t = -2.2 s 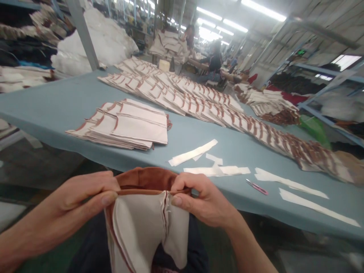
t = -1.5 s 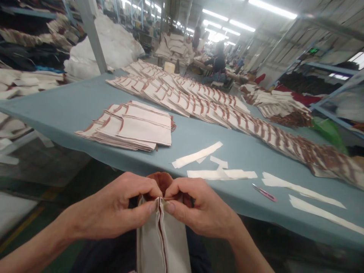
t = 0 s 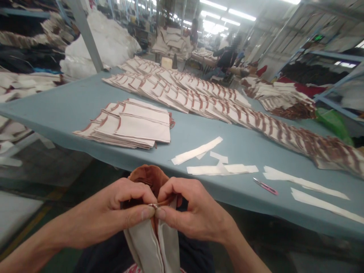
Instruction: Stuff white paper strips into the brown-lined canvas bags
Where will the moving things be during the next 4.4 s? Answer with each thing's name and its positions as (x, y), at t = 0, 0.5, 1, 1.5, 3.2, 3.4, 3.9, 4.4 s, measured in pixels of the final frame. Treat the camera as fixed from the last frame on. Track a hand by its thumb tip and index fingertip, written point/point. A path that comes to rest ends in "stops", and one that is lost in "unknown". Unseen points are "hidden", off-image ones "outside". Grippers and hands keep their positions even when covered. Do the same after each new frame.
brown-lined canvas bag: (152, 227) (149, 232) (148, 235) (155, 236) (154, 237) (155, 238) (156, 238) (167, 235)
left hand: (153, 210)/(146, 227) (147, 210)/(138, 229) (142, 204)/(140, 216) (144, 204)/(145, 220) (143, 207)/(147, 220) (145, 213)/(142, 224) (153, 213)/(141, 226) (164, 218)/(141, 243)
right hand: (155, 212)/(160, 209) (158, 201)/(158, 214) (160, 199)/(157, 208) (162, 209)/(163, 214) (165, 216)/(164, 222) (165, 217)/(162, 225) (169, 222)/(166, 229) (166, 222)/(175, 222)

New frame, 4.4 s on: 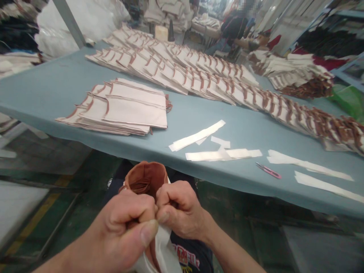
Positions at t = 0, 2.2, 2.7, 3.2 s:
brown-lined canvas bag: (156, 231) hidden hidden (124, 201)

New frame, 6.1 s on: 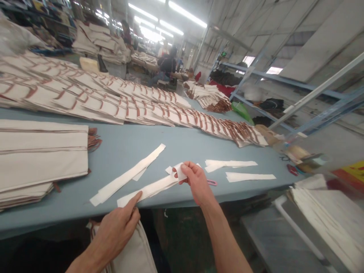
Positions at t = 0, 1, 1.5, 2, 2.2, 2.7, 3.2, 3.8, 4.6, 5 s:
brown-lined canvas bag: (132, 250) outside outside outside outside outside outside outside outside outside
white paper strip: (178, 172) outside outside outside outside outside outside outside outside outside
left hand: (133, 207)/(139, 194) outside outside outside outside outside outside outside outside outside
right hand: (180, 163)/(178, 172) outside unknown

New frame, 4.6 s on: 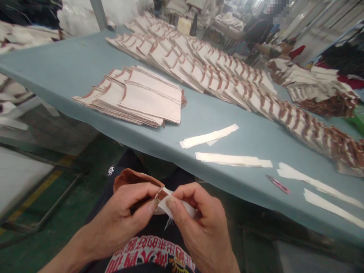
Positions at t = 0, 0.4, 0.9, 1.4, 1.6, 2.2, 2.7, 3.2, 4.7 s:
brown-lined canvas bag: (152, 199) (155, 202) (157, 204) (154, 208) (155, 209) (151, 191) (147, 194) (149, 205) (161, 226)
white paper strip: (169, 202) (171, 196) (172, 195) (168, 195) (168, 195) (168, 192) (159, 195) (163, 202) (167, 258)
left hand: (157, 198)/(165, 210) (160, 197)/(170, 202) (162, 196)/(168, 204) (157, 194)/(162, 202) (159, 197)/(162, 201) (154, 195)/(161, 204) (151, 192)/(157, 199) (149, 190)/(155, 200) (157, 217)/(137, 234)
right hand: (166, 198)/(166, 208) (168, 189)/(169, 199) (168, 188)/(171, 198) (164, 190)/(167, 198) (162, 191)/(166, 199) (158, 191)/(165, 197) (159, 185)/(158, 190) (173, 175)/(162, 179) (151, 227)/(178, 234)

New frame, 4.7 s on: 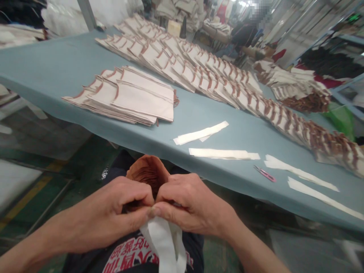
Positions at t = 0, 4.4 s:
brown-lined canvas bag: (144, 102) (143, 77)
left hand: (153, 206)/(134, 222) (134, 68)/(137, 81)
right hand: (147, 209)/(172, 217) (155, 120)/(163, 101)

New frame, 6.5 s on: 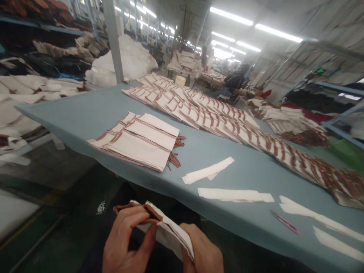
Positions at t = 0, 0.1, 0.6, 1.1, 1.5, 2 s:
brown-lined canvas bag: (162, 226) (161, 228) (157, 249) (159, 237) (159, 232) (154, 235)
left hand: (147, 223)/(149, 219) (152, 231)/(155, 224) (155, 260)/(158, 270) (167, 247)/(169, 272) (169, 243)/(163, 262) (159, 239)/(156, 262)

